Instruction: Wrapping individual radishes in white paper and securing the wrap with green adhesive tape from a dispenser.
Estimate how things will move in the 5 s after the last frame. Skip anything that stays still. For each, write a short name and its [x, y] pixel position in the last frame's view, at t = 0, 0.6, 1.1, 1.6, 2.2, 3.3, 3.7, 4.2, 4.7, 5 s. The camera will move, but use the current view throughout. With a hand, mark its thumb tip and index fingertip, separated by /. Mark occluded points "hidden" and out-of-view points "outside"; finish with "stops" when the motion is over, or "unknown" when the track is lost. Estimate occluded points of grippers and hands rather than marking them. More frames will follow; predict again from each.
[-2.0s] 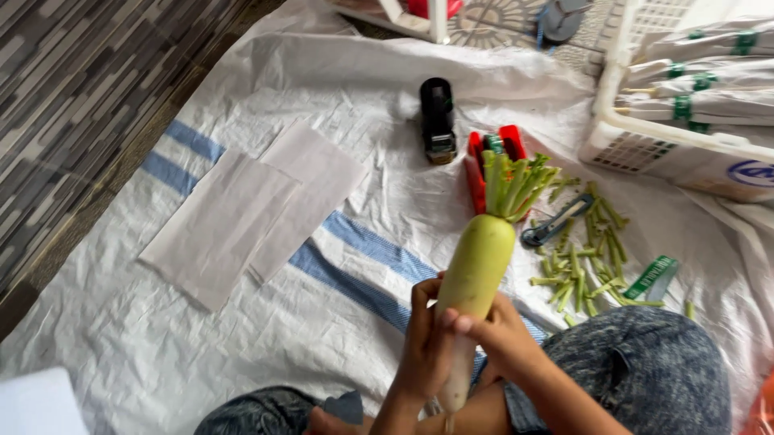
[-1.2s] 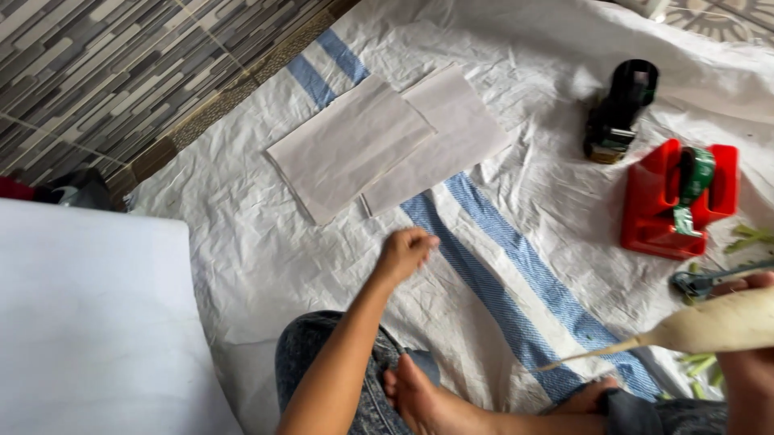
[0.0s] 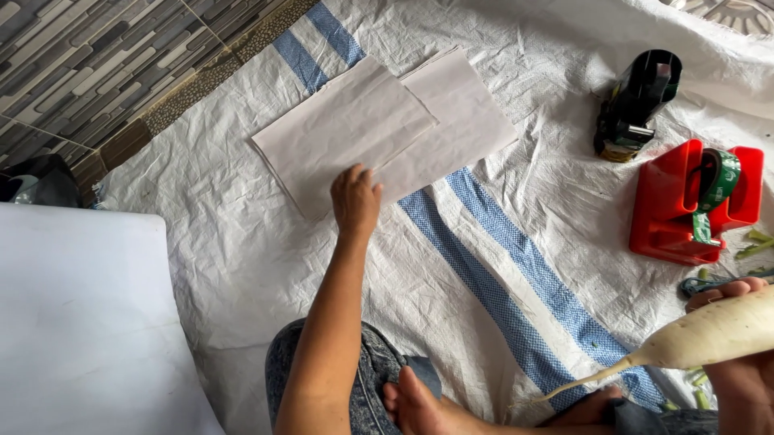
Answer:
white paper sheet: [345, 139] [347, 141] [351, 153] [347, 150] [366, 184] [363, 186] stops
left hand: [379, 186]/[369, 175] [352, 181]/[352, 185] [373, 195]/[361, 180] [354, 186]/[354, 185] [397, 207]/[392, 204] [443, 190]/[429, 180] [443, 190]/[428, 184] [443, 190]/[429, 184] [439, 186]/[426, 184] [436, 186]/[424, 184]
right hand: [773, 290]/[764, 280] outside/[756, 290] [768, 296]/[750, 287] [766, 295]/[748, 287] [765, 292]/[746, 283] [760, 298]/[739, 284] [765, 294]/[744, 296] [765, 294]/[745, 293] [767, 301]/[746, 295] [765, 304]/[743, 293]

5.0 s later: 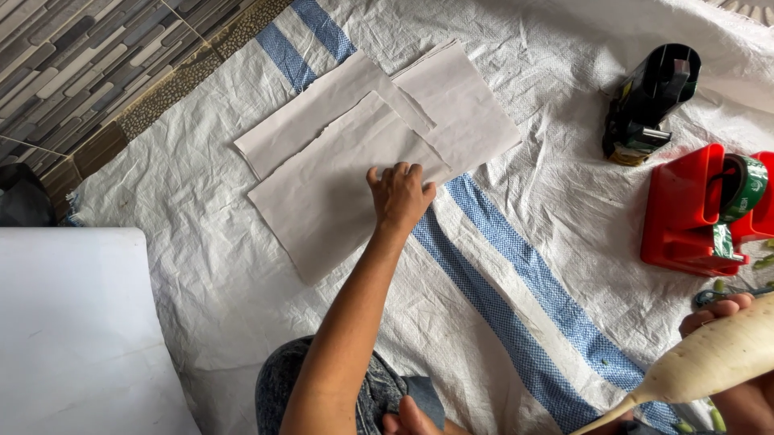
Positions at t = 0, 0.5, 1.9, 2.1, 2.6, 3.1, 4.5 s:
white radish with green stalks: [728, 350] [734, 350] [616, 272] [529, 295] [490, 298] [477, 304] [483, 286]
white paper sheet: [346, 185] [321, 174] [525, 279] [525, 279] [525, 279] [525, 279] [516, 260]
left hand: [429, 183]/[416, 180] [359, 161]/[364, 154] [530, 395]/[515, 374] [510, 430]/[490, 421] [513, 429]/[494, 417] [493, 397]/[489, 395] [455, 297]/[454, 298]
right hand: outside/[752, 301] outside/[752, 295] [609, 318]/[625, 246] [537, 324]/[527, 271] [492, 322]/[479, 277] [488, 334]/[472, 287] [516, 302]/[510, 300]

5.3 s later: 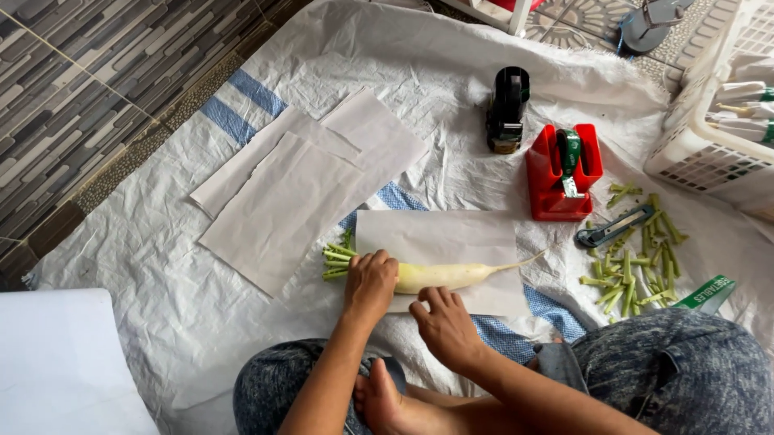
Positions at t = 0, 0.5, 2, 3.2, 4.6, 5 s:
left hand: [393, 274]/[392, 275] [404, 303]/[416, 274] [404, 292]/[398, 289] [407, 290]/[402, 273] [404, 287]/[405, 277] [411, 292]/[406, 279]
right hand: [423, 318]/[418, 305] [435, 316]/[436, 310] [425, 333]/[419, 288] [444, 280]/[446, 266] [410, 334]/[406, 290] [432, 313]/[427, 272]

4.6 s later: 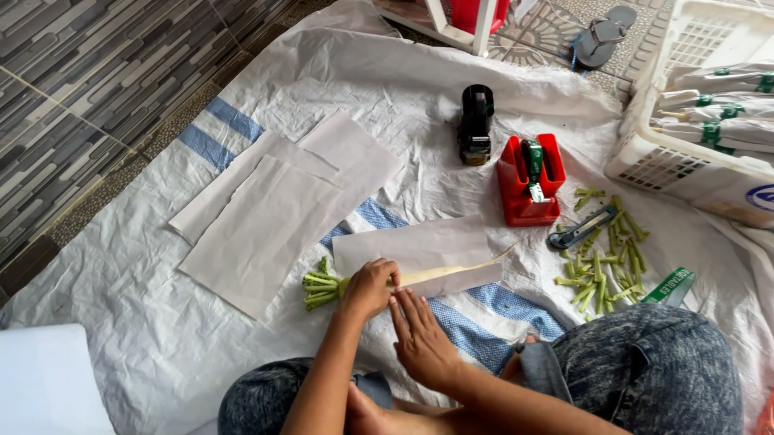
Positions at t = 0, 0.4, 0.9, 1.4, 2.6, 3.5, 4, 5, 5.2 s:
white radish with green stalks: [399, 282] [403, 281] [407, 281] [404, 286] [398, 286] [390, 278] [385, 276] [392, 272] [396, 271]
left hand: [392, 295]/[392, 285] [399, 299]/[394, 286] [402, 301]/[394, 286] [402, 304]/[394, 288] [397, 301]/[395, 282] [350, 260]/[348, 267] [344, 258]/[343, 275] [402, 272]/[401, 261] [395, 269]/[394, 260]
right hand: [399, 341]/[393, 297] [420, 318]/[413, 279] [424, 312]/[434, 263] [490, 266]/[487, 240] [416, 312]/[401, 276] [393, 300]/[401, 262] [389, 279]/[399, 263] [396, 268]/[395, 263] [401, 264]/[401, 255]

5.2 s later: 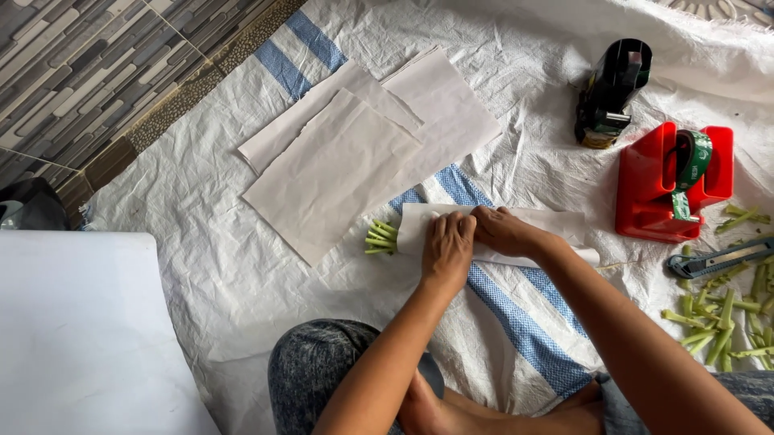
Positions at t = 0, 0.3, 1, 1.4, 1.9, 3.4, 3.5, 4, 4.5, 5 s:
white radish with green stalks: [466, 238] [466, 233] [469, 210] [471, 191] [548, 233] [713, 235] [736, 236] [726, 232] [705, 236] [680, 212]
white paper sheet: [493, 236] [491, 233] [487, 214] [478, 197] [546, 246] [696, 230] [714, 234] [718, 234] [693, 239] [675, 218]
left hand: [466, 236]/[468, 227] [462, 244]/[467, 214] [467, 209]/[456, 210] [516, 197]/[470, 202] [546, 268]/[584, 230] [618, 229]/[622, 208] [616, 243]/[639, 220] [657, 286]/[690, 272] [733, 290]/[724, 143] [731, 243]/[700, 178]
right hand: [471, 232]/[472, 221] [474, 248]/[479, 204] [486, 233]/[491, 205] [493, 243]/[500, 208] [699, 220]/[638, 201] [719, 235]/[757, 195] [743, 239]/outside [706, 244]/[750, 199] [682, 249]/[735, 210] outside

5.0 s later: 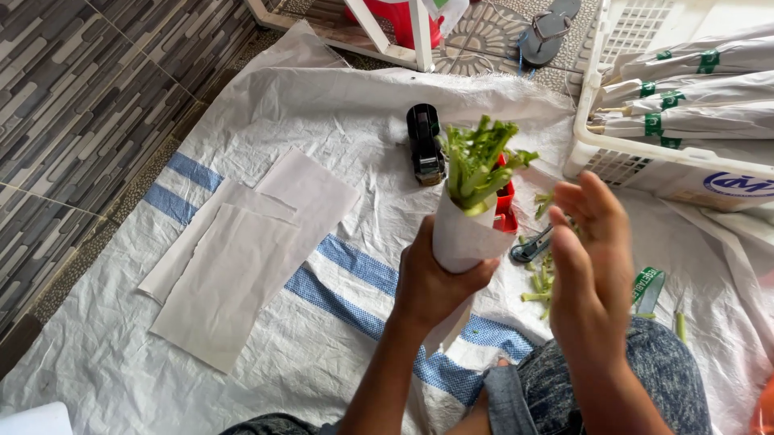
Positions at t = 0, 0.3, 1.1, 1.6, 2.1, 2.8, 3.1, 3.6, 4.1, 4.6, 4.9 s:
white radish with green stalks: [460, 254] [456, 251] [484, 298] [491, 296] [496, 278] [494, 254] [482, 254] [488, 249] [515, 233] [530, 230] [538, 230]
white paper sheet: [458, 260] [453, 259] [472, 316] [478, 311] [484, 286] [485, 261] [476, 266] [479, 270] [504, 244] [521, 236] [528, 236]
left hand: [496, 268]/[463, 223] [483, 247]/[445, 227] [460, 366]/[479, 322] [467, 355]/[444, 276] [476, 292]/[451, 265] [469, 276]/[460, 235] [488, 296]/[456, 249] [431, 307]/[425, 278] [442, 311]/[429, 295] [466, 309]/[461, 303] [466, 315]/[457, 289]
right hand: [549, 241]/[564, 181] [426, 329]/[474, 253] [499, 252]/[487, 230] [516, 249]/[511, 219] [516, 244]/[525, 215] [531, 196]/[542, 209] [510, 219]/[504, 193] [494, 241]/[477, 216] [509, 243]/[502, 205] [506, 249]/[517, 202] [511, 249]/[528, 196]

